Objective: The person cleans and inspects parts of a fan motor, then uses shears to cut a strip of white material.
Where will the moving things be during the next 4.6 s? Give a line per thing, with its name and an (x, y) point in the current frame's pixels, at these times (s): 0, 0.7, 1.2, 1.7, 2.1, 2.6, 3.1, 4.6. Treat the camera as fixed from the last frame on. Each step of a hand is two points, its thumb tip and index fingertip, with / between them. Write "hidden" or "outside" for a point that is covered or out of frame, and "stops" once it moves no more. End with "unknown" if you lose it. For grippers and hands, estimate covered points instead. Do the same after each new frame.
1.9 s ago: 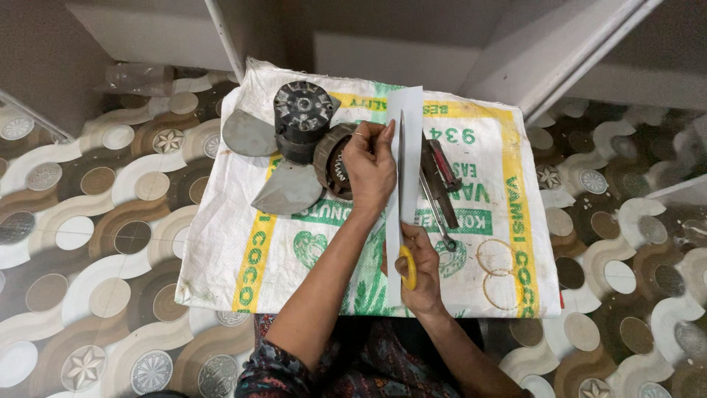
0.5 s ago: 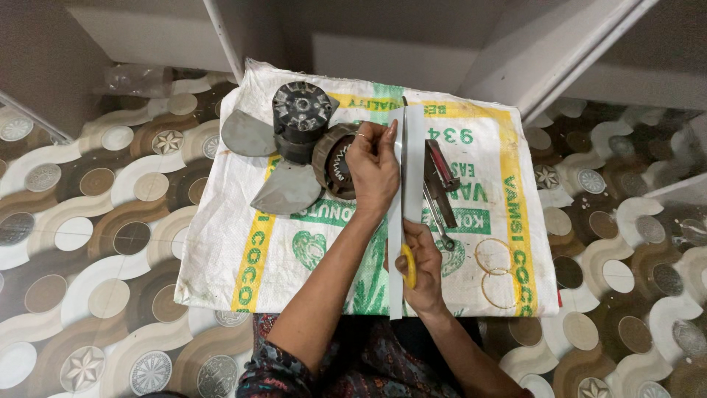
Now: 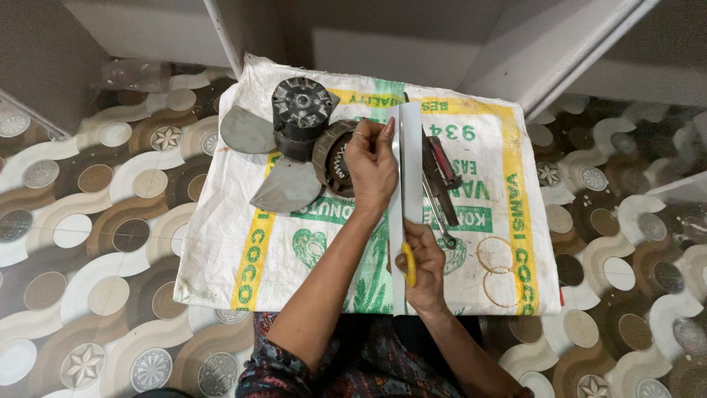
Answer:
yellow-handled shears: (403, 210) (405, 200) (404, 199) (417, 193) (421, 188) (436, 192) stops
long narrow white strip: (395, 208) (397, 213) (397, 214) (401, 211) (403, 190) (396, 207) (400, 178) (429, 160)
wider white strip: (413, 161) (416, 166) (417, 164) (411, 159) (407, 154) (402, 149) stops
left hand: (389, 122)/(389, 140) (394, 125)/(394, 136) (394, 120)/(395, 133) (401, 129)/(402, 135) (397, 137)/(394, 126) (414, 262)/(386, 238) (386, 244)/(378, 232) (371, 201)/(373, 190)
right hand: (400, 256)/(399, 221) (397, 250)/(400, 214) (395, 247)/(402, 215) (406, 228)/(415, 208) (413, 224)/(427, 201) (387, 214)/(397, 195) (370, 225)/(378, 201) (383, 196)/(385, 193)

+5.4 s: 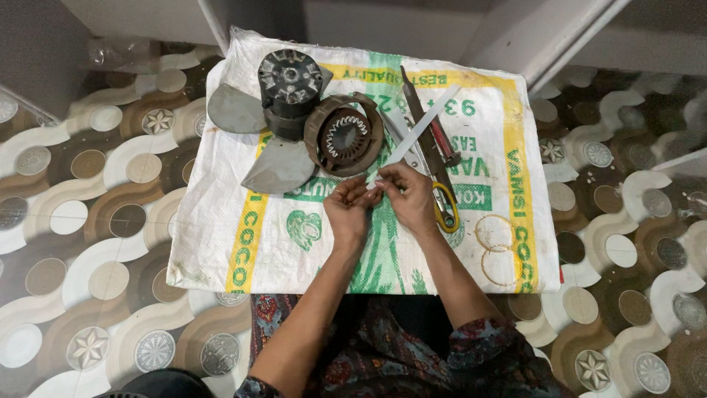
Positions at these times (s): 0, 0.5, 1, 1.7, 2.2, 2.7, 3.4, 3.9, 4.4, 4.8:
long narrow white strip: (415, 134) (419, 133) (461, 129) (463, 129) (473, 135) (474, 142) (468, 139) (466, 136) (465, 138) (454, 131)
left hand: (370, 189)/(366, 180) (366, 189)/(362, 178) (375, 191)/(370, 177) (373, 186)/(374, 183) (371, 183)/(373, 182) (370, 187)/(371, 179) (372, 186)/(374, 183) (362, 177)/(370, 183) (370, 183)/(373, 181) (369, 181)/(373, 182)
right hand: (378, 182)/(379, 174) (390, 171)/(395, 169) (387, 176)/(389, 170) (384, 176)/(387, 171) (383, 179)/(388, 175) stops

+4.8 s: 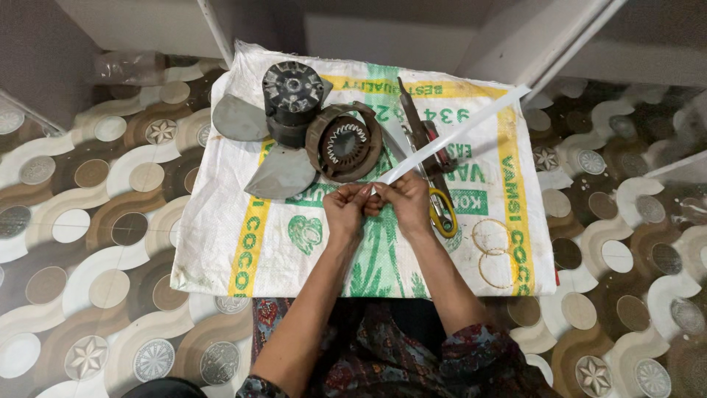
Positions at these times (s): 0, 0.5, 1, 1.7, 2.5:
yellow-handled shears: (431, 187) (431, 187) (421, 183) (421, 226) (402, 219)
long narrow white strip: (451, 136) (440, 136) (424, 144) (427, 108) (449, 127)
left hand: (368, 186)/(372, 187) (367, 186)/(372, 187) (364, 184)/(369, 185) (362, 159)/(367, 160) (373, 163)/(376, 163)
right hand: (378, 186)/(383, 180) (375, 184)/(381, 173) (417, 221)/(427, 197) (434, 257)/(429, 235) (422, 248)/(407, 231)

